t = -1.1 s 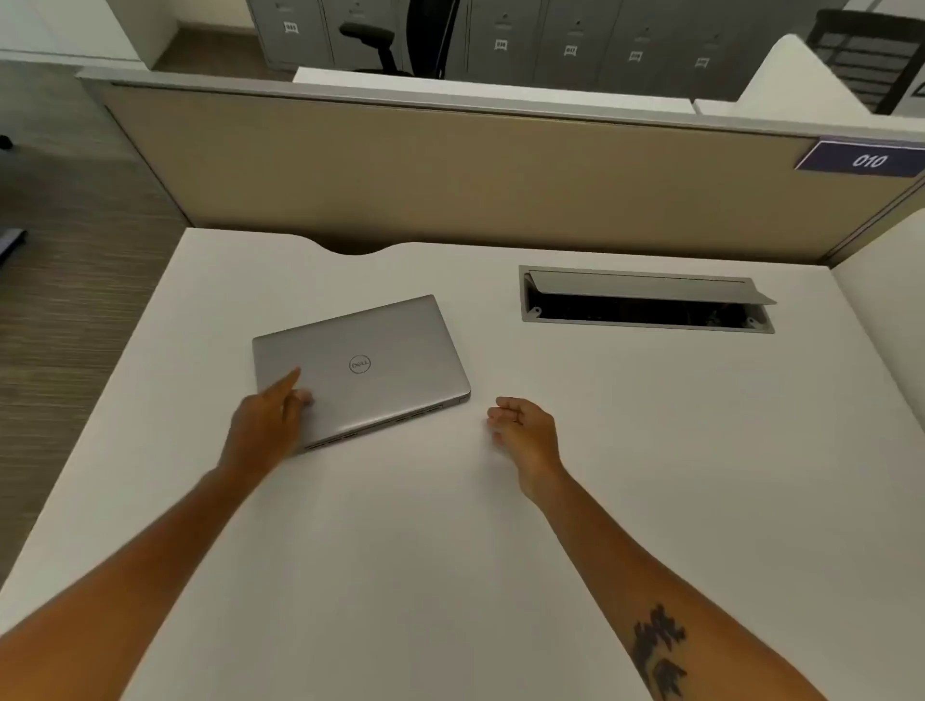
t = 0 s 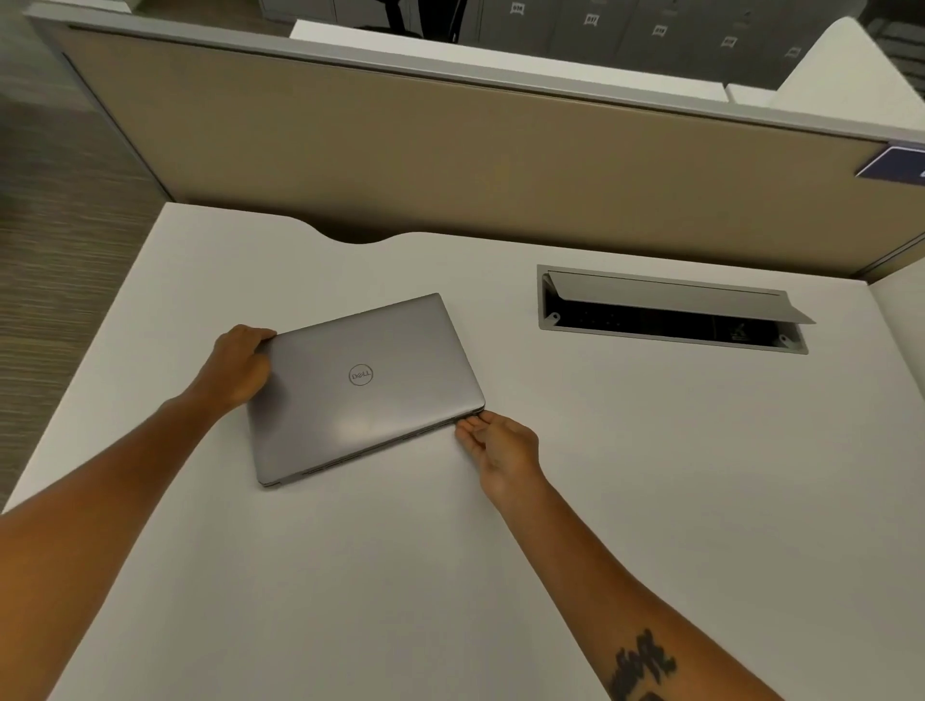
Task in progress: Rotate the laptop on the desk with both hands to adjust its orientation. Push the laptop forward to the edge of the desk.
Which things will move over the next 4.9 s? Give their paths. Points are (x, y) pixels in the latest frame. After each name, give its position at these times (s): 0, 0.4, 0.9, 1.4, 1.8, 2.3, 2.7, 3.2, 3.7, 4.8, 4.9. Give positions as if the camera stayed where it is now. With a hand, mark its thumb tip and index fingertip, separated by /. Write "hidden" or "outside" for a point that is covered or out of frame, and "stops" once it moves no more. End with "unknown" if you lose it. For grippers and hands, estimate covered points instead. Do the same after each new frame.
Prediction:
silver Dell laptop: (363, 380) (373, 396) (388, 416) (388, 417) (390, 418) (402, 437) (426, 456) (431, 456) (433, 456) (462, 465) (463, 466)
left hand: (248, 363)/(271, 346) (242, 418)/(269, 398) (268, 460)/(287, 454) (332, 372)/(323, 408) (332, 355)/(343, 390) (298, 390)/(327, 412) (319, 444)/(373, 451) (327, 406)/(357, 443) (330, 356)/(339, 394) (330, 440)/(323, 486) (332, 446)/(327, 491)
right hand: (472, 441)/(471, 421) (487, 396)/(483, 384) (482, 391)/(480, 375) (460, 450)/(457, 431) (447, 469)/(439, 460) (478, 459)/(476, 463) (490, 422)/(504, 424) (501, 433)/(492, 417) (548, 509)/(537, 492) (579, 432)/(595, 436) (579, 427)/(592, 431)

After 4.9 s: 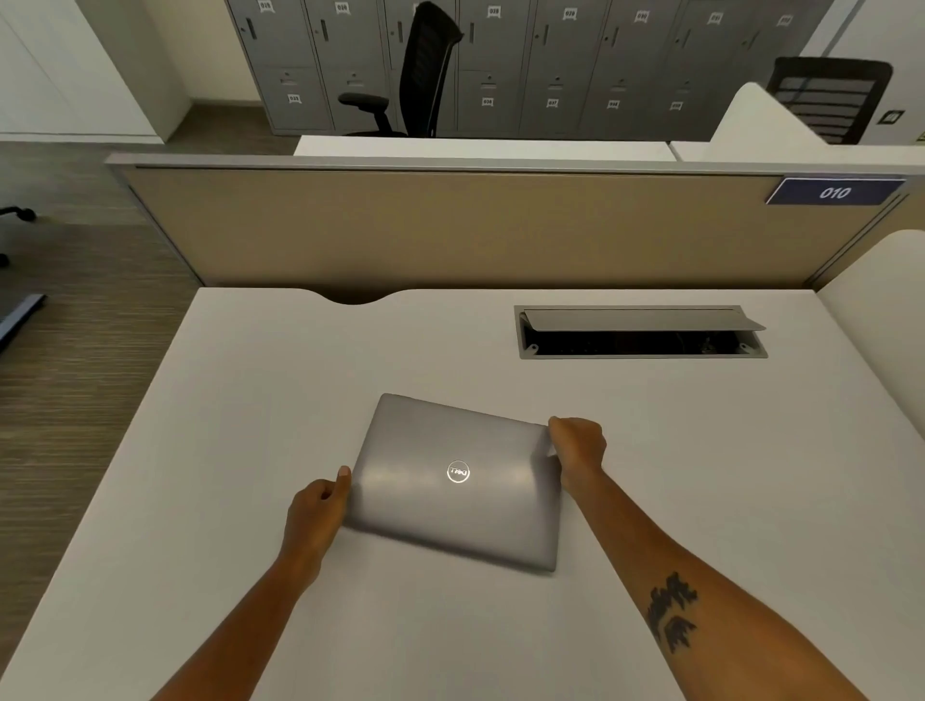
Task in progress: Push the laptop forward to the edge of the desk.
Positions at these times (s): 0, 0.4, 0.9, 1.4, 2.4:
silver Dell laptop: (457, 477) (459, 475) (459, 475) (496, 448) (514, 421)
left hand: (343, 471)/(340, 511) (370, 450)/(367, 479) (364, 415)/(377, 439) (380, 401)/(422, 426) (394, 383)/(443, 406)
right hand: (559, 437)/(568, 438) (555, 470)/(558, 480) (554, 484)/(562, 494) (589, 445)/(594, 456) (598, 412)/(601, 416)

